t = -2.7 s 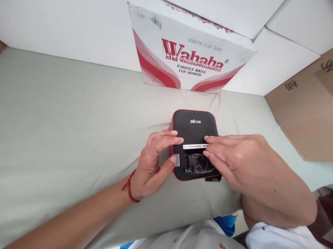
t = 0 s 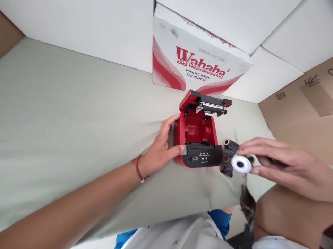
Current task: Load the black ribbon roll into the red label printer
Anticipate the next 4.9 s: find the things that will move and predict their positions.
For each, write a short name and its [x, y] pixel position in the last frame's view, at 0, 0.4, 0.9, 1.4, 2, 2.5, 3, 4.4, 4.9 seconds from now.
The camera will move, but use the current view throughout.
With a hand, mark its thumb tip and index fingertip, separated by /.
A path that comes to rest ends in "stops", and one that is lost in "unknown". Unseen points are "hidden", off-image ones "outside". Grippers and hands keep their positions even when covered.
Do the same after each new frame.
black ribbon roll: [243, 163] [199, 129] [197, 128] [195, 131] hidden hidden hidden [234, 142] [221, 143]
left hand: [185, 146]/[181, 115] [185, 146]/[181, 115] [185, 146]/[182, 115] [181, 147]/[173, 112] [174, 145]/[185, 130] [181, 149]/[185, 130] unknown
right hand: [245, 162]/[232, 156] [204, 131]/[196, 124] [197, 132]/[191, 123] [221, 118]/[215, 105] [213, 147]/[206, 141] [226, 170]/[213, 160] [223, 169]/[211, 160] [231, 145]/[229, 142] [233, 145]/[230, 142]

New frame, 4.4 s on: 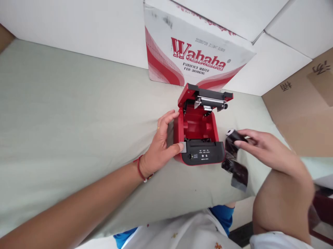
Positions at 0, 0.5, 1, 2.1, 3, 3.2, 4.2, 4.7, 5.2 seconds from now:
black ribbon roll: [229, 155] [233, 142] [271, 192] [194, 124] stops
black ribbon roll: [236, 138] [222, 139] stops
left hand: [183, 145]/[178, 114] [184, 145]/[178, 114] [182, 144]/[176, 113] [188, 164]/[193, 141] [194, 162]/[201, 170] [193, 164]/[203, 172] [181, 150]/[173, 111] [184, 149]/[174, 107] [184, 148]/[178, 114]
right hand: [232, 140]/[231, 138] [235, 141]/[232, 137] [267, 191]/[247, 177] [220, 156]/[206, 168] [219, 129]/[209, 133] [219, 133]/[209, 142] [231, 165]/[206, 163] [229, 166]/[206, 163] [199, 128]/[190, 127]

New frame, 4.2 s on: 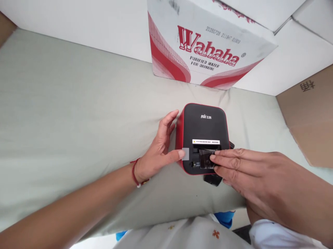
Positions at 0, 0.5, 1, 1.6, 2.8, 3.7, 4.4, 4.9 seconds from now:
red label printer with black lid: [203, 139] [205, 139] [204, 133] [204, 134] [196, 129] [191, 136] [199, 131] [199, 129]
black ribbon roll: [199, 128] [199, 128] [201, 129] [200, 128] hidden hidden [234, 130] [234, 130]
black ribbon roll: [231, 145] [231, 145] [231, 145] [231, 145] hidden hidden hidden [201, 123]
left hand: [184, 156]/[177, 112] [186, 154]/[179, 107] [186, 153]/[182, 115] [188, 152]/[184, 115] [190, 153]/[186, 117] [187, 148]/[185, 121] [187, 154]/[185, 116] [194, 188]/[210, 182]
right hand: [239, 176]/[210, 171] [236, 178]/[210, 172] [204, 131]/[194, 129] [208, 130]/[200, 122] unknown

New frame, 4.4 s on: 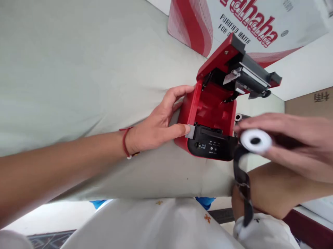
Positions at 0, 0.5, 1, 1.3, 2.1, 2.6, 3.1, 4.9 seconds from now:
red label printer with black lid: [212, 111] [211, 109] [215, 110] [215, 117] [213, 117] [214, 119] [213, 118] [220, 112]
black ribbon roll: hidden [211, 107] [209, 111] hidden hidden hidden hidden [283, 115]
left hand: [191, 134]/[198, 91] [191, 171]/[211, 168] [201, 153]/[212, 154] [199, 149]/[208, 157] [191, 156]/[207, 149] [185, 132]/[190, 87] [189, 134]/[190, 81] [189, 132]/[196, 91]

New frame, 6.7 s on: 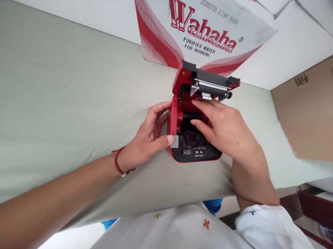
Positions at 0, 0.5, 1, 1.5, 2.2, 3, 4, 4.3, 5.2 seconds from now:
red label printer with black lid: [197, 118] [197, 117] [197, 117] [194, 124] [195, 125] [196, 122] [194, 119] stops
black ribbon roll: [191, 119] [191, 116] [191, 116] [191, 116] [191, 116] [191, 116] [222, 119] [235, 134] [235, 134]
black ribbon roll: [221, 108] [221, 108] [221, 108] [221, 108] [221, 108] [221, 108] [221, 108] [221, 108] [231, 144]
left hand: [174, 142]/[174, 105] [181, 174]/[193, 154] [184, 164]/[203, 162] [184, 158]/[194, 161] [168, 142]/[168, 105] [177, 144]/[173, 98] [178, 144]/[173, 99] stops
right hand: [197, 117]/[188, 101] [227, 164]/[209, 166] [215, 100]/[213, 68] [220, 131]/[206, 136] [241, 166]/[210, 166] [219, 152]/[206, 157] [227, 127]/[218, 116] [231, 125]/[232, 124] [228, 144]/[218, 138]

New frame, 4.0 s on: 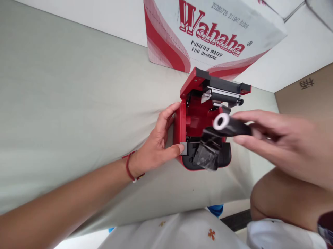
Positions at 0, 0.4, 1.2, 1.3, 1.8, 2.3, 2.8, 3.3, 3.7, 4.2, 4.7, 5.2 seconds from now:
red label printer with black lid: [203, 124] [205, 126] [203, 125] [203, 126] [198, 124] [199, 123] [205, 130] [205, 131] [204, 132] [204, 133] [205, 124] [204, 124]
black ribbon roll: [232, 126] [241, 138] stops
black ribbon roll: [225, 111] [225, 111] [241, 153] [226, 140] [200, 116] [198, 124] stops
left hand: [186, 150]/[182, 104] [186, 149]/[183, 105] [188, 148]/[182, 106] [188, 147]/[182, 106] [186, 148]/[182, 107] [184, 153]/[183, 113] [172, 156]/[175, 113] [174, 148]/[197, 132] [179, 152]/[194, 130] [183, 148]/[176, 99] [186, 149]/[182, 102] [186, 147]/[183, 106]
right hand: [238, 134]/[227, 122] [237, 130]/[238, 128] [241, 153]/[229, 145] [225, 143]/[215, 136] [199, 120]/[192, 116] [257, 117]/[251, 94] [249, 133]/[227, 112] [224, 148]/[210, 140] [212, 185]/[196, 160] [198, 188]/[191, 176] [204, 184]/[196, 170] [214, 130]/[205, 126]

